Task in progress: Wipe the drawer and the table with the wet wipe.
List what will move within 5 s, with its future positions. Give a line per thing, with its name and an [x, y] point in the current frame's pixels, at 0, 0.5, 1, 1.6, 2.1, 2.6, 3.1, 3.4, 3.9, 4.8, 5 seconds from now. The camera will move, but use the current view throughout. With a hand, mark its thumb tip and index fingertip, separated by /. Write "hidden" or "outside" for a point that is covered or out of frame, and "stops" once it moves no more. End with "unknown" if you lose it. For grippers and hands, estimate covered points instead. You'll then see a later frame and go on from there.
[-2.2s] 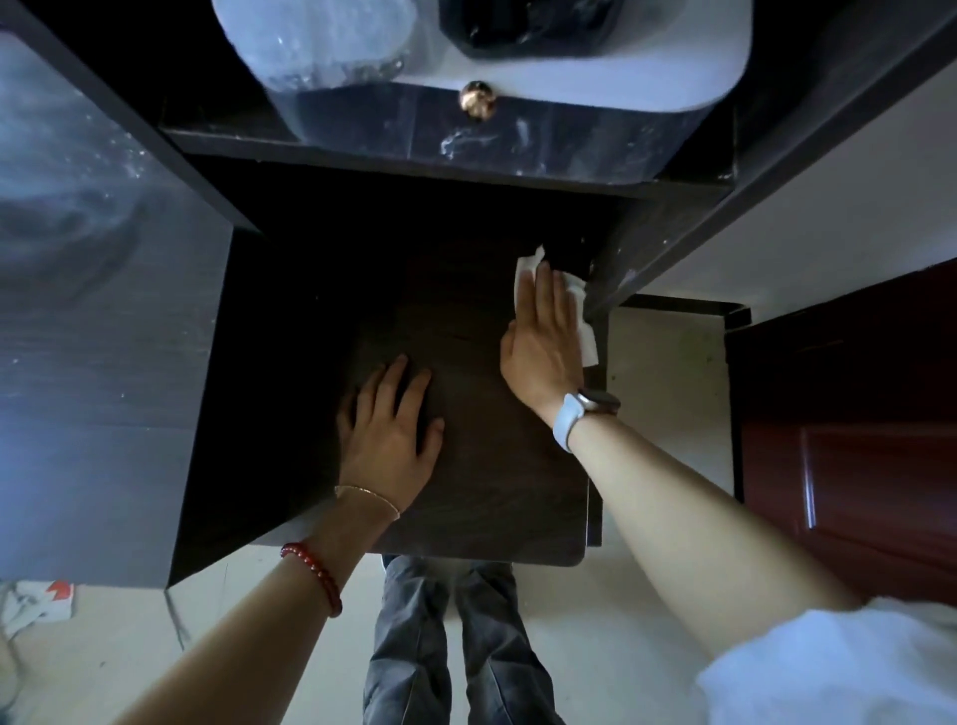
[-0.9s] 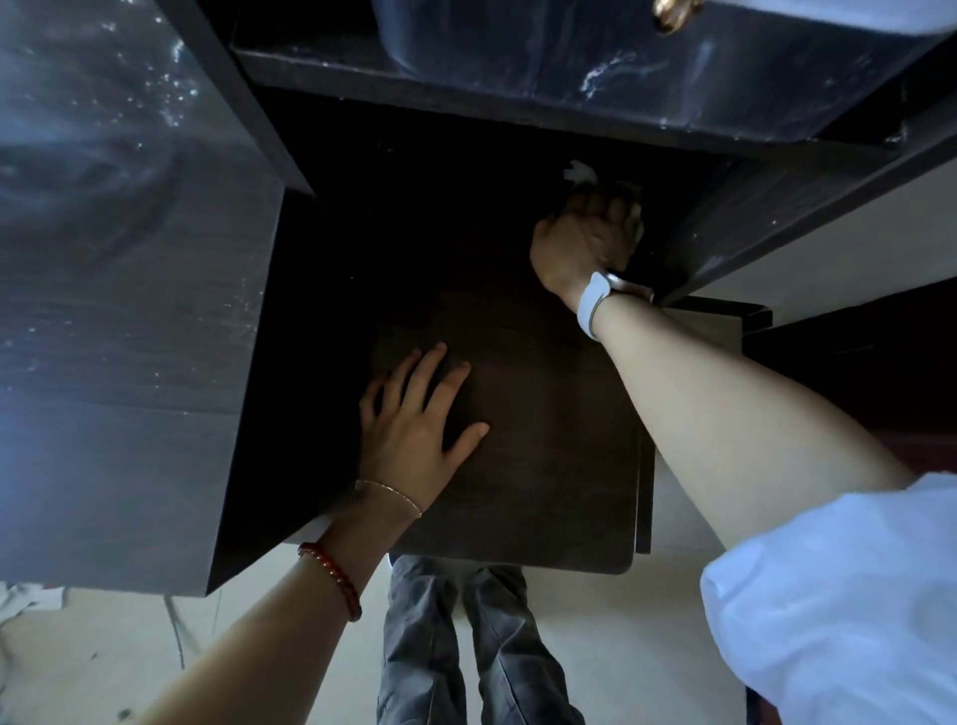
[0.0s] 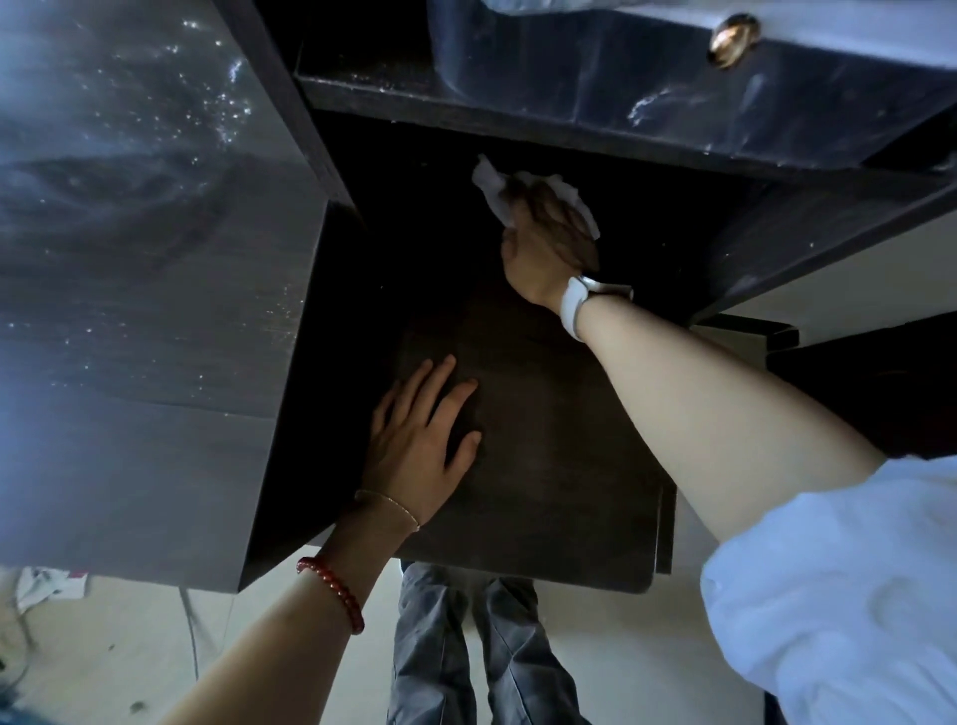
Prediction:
white wet wipe: [535, 202] [643, 208] [640, 221] [592, 251] [506, 511] [489, 550] [151, 448] [152, 381] [180, 287] [227, 174] [75, 212]
left hand: [472, 427]/[465, 379] [470, 427]/[463, 378] [474, 428]/[466, 383] [438, 477]/[418, 426] [409, 615]/[401, 560] [263, 713]/[276, 640] outside outside outside outside outside
right hand: [511, 228]/[509, 174] [590, 245]/[651, 207] [590, 240]/[635, 208] [550, 277]/[559, 232] [514, 575]/[470, 527] [531, 573]/[496, 517] [124, 541]/[130, 468] [97, 376]/[190, 307] [129, 281]/[212, 221] [132, 147]/[250, 129] [5, 243]/[63, 169]

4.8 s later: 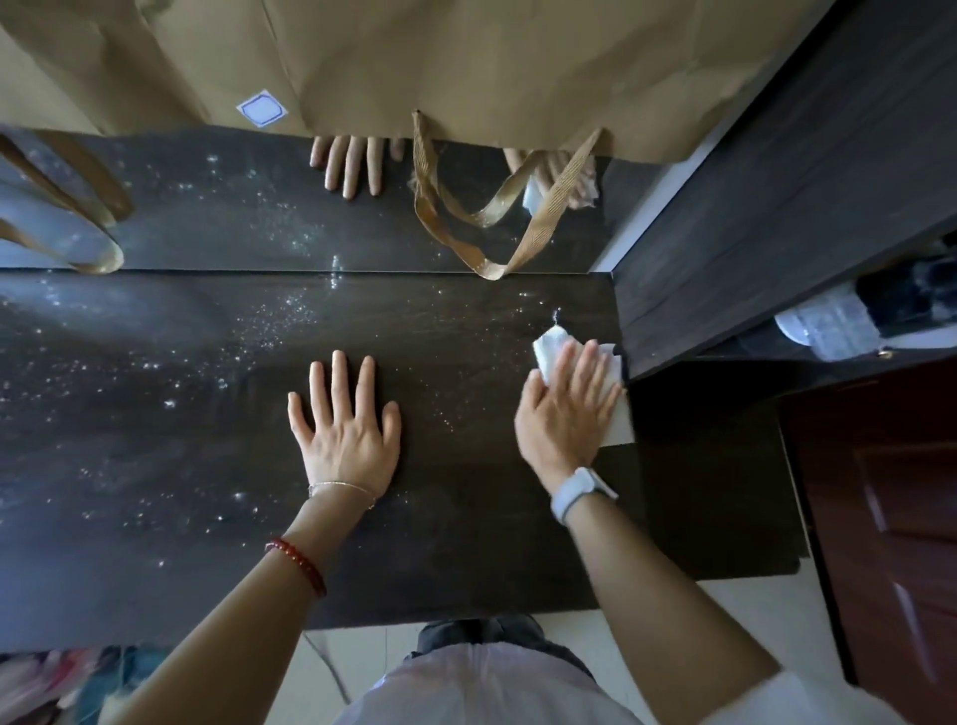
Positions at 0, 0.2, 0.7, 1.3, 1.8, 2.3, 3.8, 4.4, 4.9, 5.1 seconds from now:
white wet wipe: [580, 377] [507, 411] [562, 318] [594, 312] [459, 328] [455, 427] [134, 551] [402, 402] [404, 349] [397, 348]
left hand: [390, 404]/[365, 363] [389, 406]/[364, 368] [389, 407]/[363, 370] [390, 404]/[363, 369] [374, 387]/[365, 354] [236, 483]/[236, 448] [64, 489]/[66, 433] [98, 439]/[89, 391] [100, 442]/[92, 398] [101, 440]/[94, 397]
right hand: [537, 373]/[569, 345] [479, 435]/[483, 387] [525, 324]/[552, 295] [551, 298]/[591, 282] [426, 356]/[418, 316] [414, 456]/[428, 406] [90, 596]/[95, 534] [377, 408]/[403, 364] [388, 350]/[404, 321] [366, 352]/[386, 331]

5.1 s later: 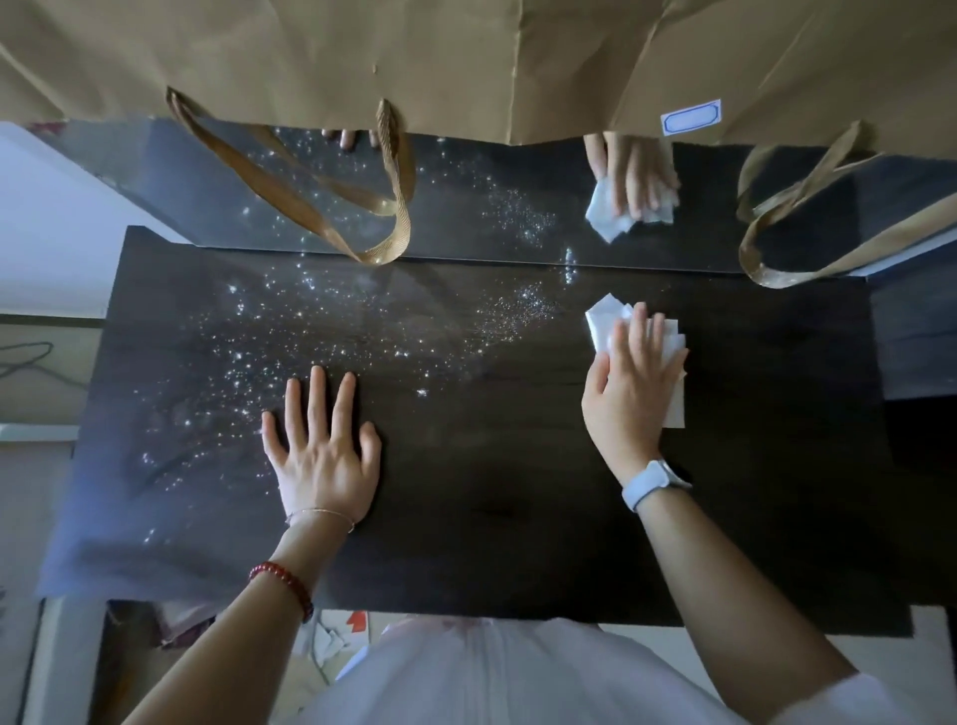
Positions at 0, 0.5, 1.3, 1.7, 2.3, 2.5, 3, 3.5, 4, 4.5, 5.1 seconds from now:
white wet wipe: [634, 351] [514, 318] [676, 324] [445, 370] [482, 340] [309, 514] [209, 522] [181, 459] [180, 462] [279, 510] [274, 525]
left hand: [366, 425]/[345, 380] [363, 425]/[342, 382] [365, 425]/[343, 381] [360, 423]/[344, 380] [241, 455]/[243, 413] [179, 467]/[171, 422] [110, 455]/[74, 409] [81, 455]/[79, 406] [64, 457]/[76, 420] [98, 485]/[69, 441] [102, 482]/[75, 437]
right hand: [606, 354]/[615, 331] [474, 330]/[495, 288] [641, 305]/[655, 288] [424, 403]/[415, 359] [445, 356]/[460, 309] [278, 576]/[262, 516] [180, 572]/[173, 512] [157, 500]/[155, 450] [148, 508]/[149, 453] [252, 551]/[247, 495] [232, 546]/[261, 486]

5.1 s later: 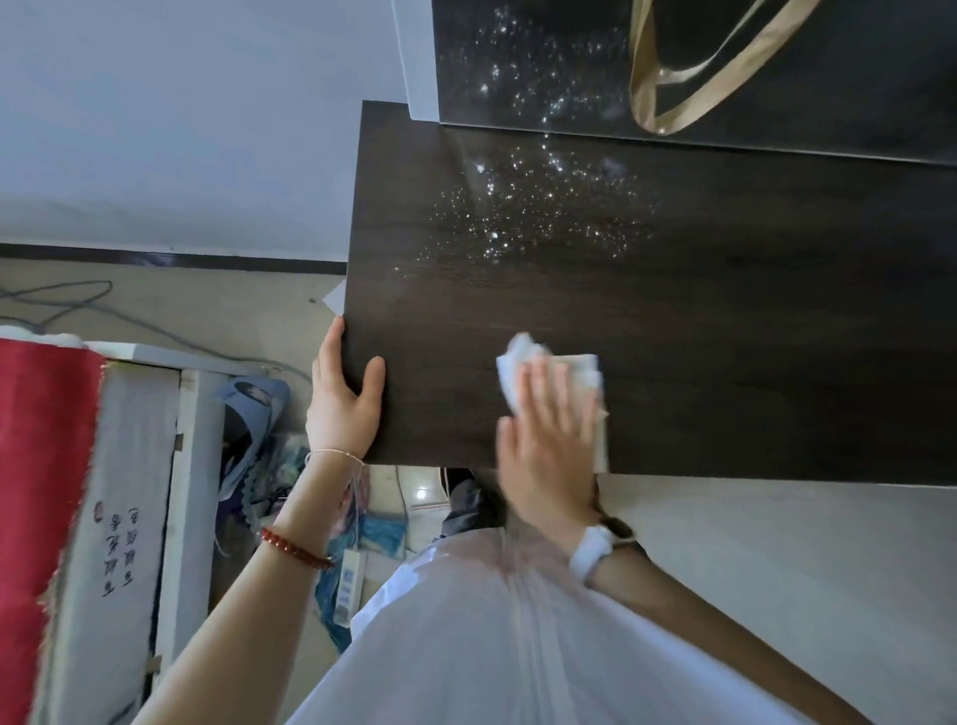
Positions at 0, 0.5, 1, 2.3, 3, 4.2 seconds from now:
white wet wipe: [553, 396] [391, 360] [424, 395] [542, 269] [650, 224] [736, 178]
left hand: [377, 357]/[340, 313] [319, 378]/[323, 358] [485, 427]/[489, 373] [581, 276]/[550, 235] [684, 236]/[639, 204] [740, 205]/[754, 152]
right hand: [513, 416]/[531, 362] [368, 393]/[352, 343] [554, 369]/[557, 320] [751, 305]/[771, 266] [748, 306]/[771, 267] [726, 259]/[752, 233]

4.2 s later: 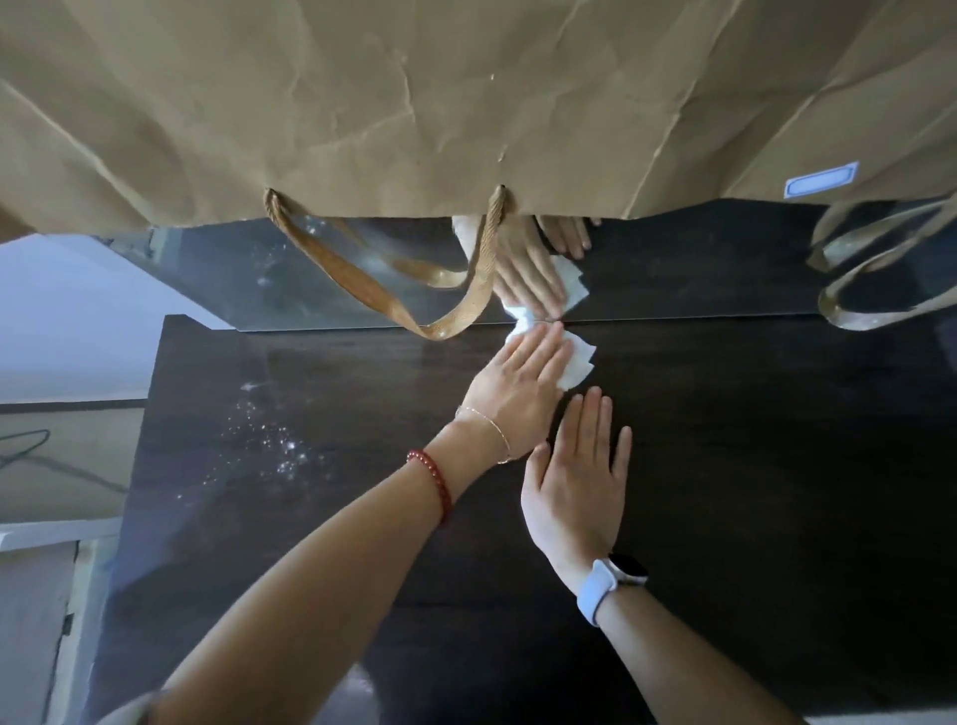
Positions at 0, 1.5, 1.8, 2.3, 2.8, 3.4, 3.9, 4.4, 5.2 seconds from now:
white wet wipe: [553, 353] [288, 375] [179, 401] [247, 429] [321, 480] [199, 547] [247, 644] [295, 646] [514, 690]
left hand: [560, 381]/[567, 325] [305, 401]/[295, 342] [193, 410]/[173, 366] [266, 472]/[258, 415] [316, 529]/[334, 468] [225, 586]/[224, 517] [250, 717]/[271, 638] [323, 704]/[311, 628] outside/[524, 697]
right hand: [549, 443]/[584, 404] [418, 439]/[467, 397] [415, 438]/[463, 392] [419, 439]/[463, 392] [422, 443]/[463, 395] [424, 439]/[460, 391] [388, 559]/[395, 499] [444, 687]/[429, 616] [627, 722]/[598, 662]

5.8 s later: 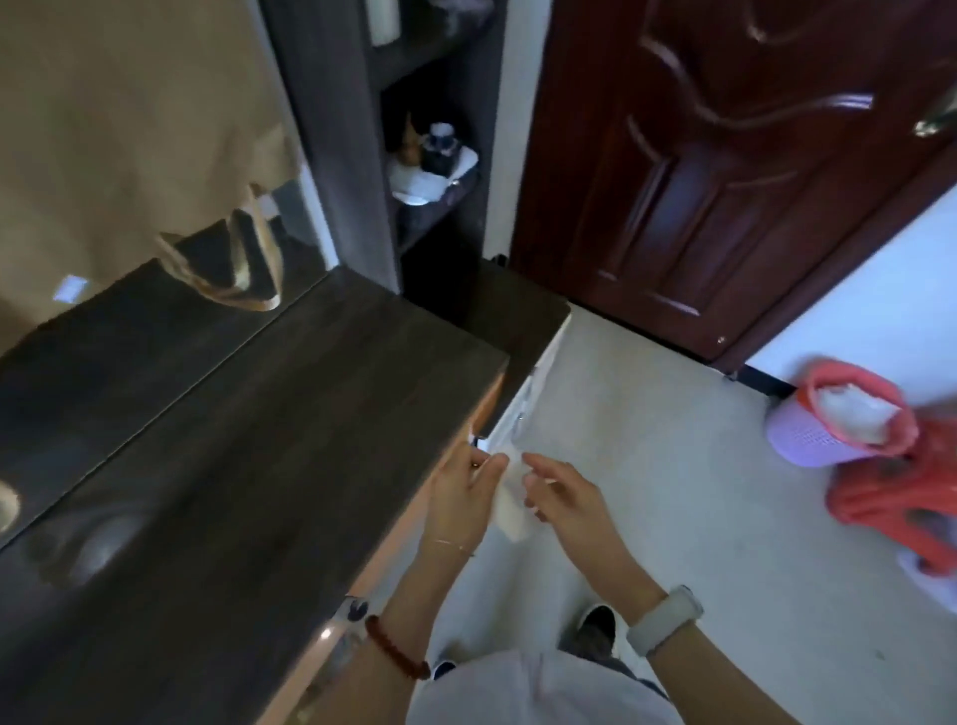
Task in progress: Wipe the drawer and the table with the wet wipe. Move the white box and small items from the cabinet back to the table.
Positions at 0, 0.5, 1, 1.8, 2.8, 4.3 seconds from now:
white wet wipe: [508, 490] [881, 473] outside outside hidden hidden
black glass perfume bottle: [440, 151] [440, 151] [440, 151] [440, 151] [440, 151] [500, 181]
left hand: [496, 459]/[493, 474] [869, 433]/[872, 431] outside outside [703, 229]/[674, 220] [436, 192]/[391, 183]
right hand: [527, 474]/[517, 456] [921, 489]/[930, 476] outside outside [760, 155]/[732, 156] [505, 184]/[496, 159]

